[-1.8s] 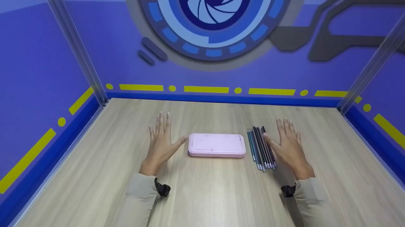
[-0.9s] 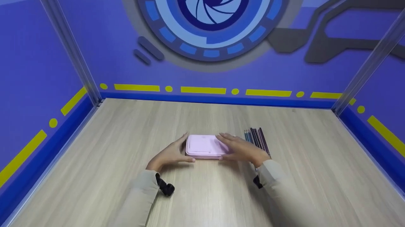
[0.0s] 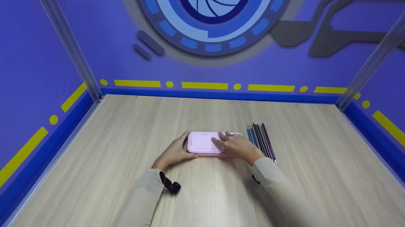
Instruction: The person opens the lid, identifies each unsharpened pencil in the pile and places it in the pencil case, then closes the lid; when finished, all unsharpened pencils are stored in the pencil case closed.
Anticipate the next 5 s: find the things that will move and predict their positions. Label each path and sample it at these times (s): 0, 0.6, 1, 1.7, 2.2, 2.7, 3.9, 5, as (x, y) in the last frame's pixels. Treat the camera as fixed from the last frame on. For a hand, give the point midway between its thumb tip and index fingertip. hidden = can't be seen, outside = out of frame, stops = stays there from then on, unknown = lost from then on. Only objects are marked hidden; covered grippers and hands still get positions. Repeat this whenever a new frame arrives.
pink pencil case: (215, 144) (215, 144) (215, 143) (216, 144) (216, 143) (217, 143) (217, 135) (217, 134)
right hand: (218, 150) (218, 149) (219, 147) (223, 146) (236, 138) (240, 133) (249, 110) (244, 117)

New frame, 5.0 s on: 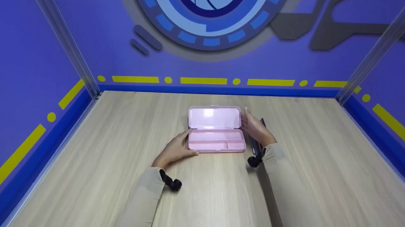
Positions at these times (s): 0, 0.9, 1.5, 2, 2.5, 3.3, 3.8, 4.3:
dark purple pencil: (269, 138) (269, 138) (269, 138) (270, 138) (270, 138) (266, 133) (252, 124) (236, 125)
right hand: (244, 112) (254, 124) (268, 134) (271, 138) (271, 139) (267, 134) (255, 127) (240, 128)

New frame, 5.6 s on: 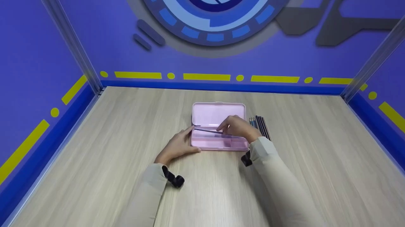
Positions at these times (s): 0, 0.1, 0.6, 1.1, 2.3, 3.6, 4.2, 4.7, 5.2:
red pencil: (270, 137) (270, 137) (270, 137) (270, 137) (270, 137) (272, 135) (268, 130) (261, 124) (248, 121)
right hand: (224, 134) (224, 134) (227, 134) (242, 129) (271, 134) (271, 134) (269, 129) (260, 124) (250, 123)

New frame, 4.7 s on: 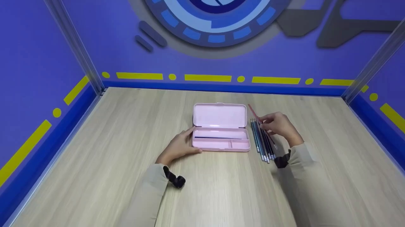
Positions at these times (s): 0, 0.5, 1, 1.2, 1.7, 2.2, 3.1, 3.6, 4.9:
red pencil: (262, 125) (249, 122) (235, 124) (230, 125) (223, 126) (221, 130) (221, 136) stops
right hand: (261, 125) (251, 124) (237, 126) (233, 127) (225, 128) (222, 132) (226, 131) (236, 130) (269, 136)

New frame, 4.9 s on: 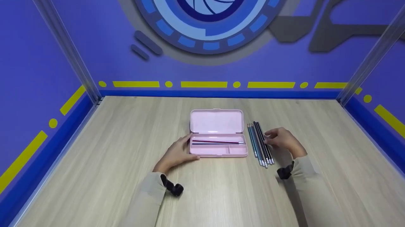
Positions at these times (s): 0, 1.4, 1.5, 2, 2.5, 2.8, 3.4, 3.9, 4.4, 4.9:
black and silver striped pencil: (266, 143) (267, 137) (266, 135) (257, 125) (241, 124) (230, 127) (222, 131) (220, 134) (218, 138) (218, 138)
right hand: (267, 140) (268, 138) (268, 137) (260, 128) (244, 127) (234, 131) (225, 134) (224, 137) (226, 137) (240, 134)

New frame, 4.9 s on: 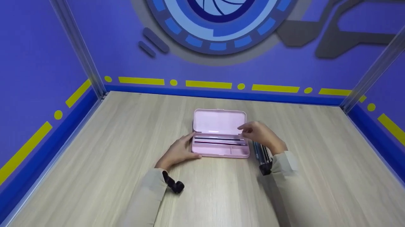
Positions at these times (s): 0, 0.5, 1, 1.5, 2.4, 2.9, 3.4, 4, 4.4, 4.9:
black and silver striped pencil: (265, 145) (265, 145) (265, 145) (266, 145) (269, 142) (265, 138) (260, 130) (248, 125) (235, 129) (225, 134)
right hand: (243, 135) (260, 136) (267, 141) (267, 145) (269, 144) (268, 140) (263, 133) (250, 128) (239, 132) (229, 136)

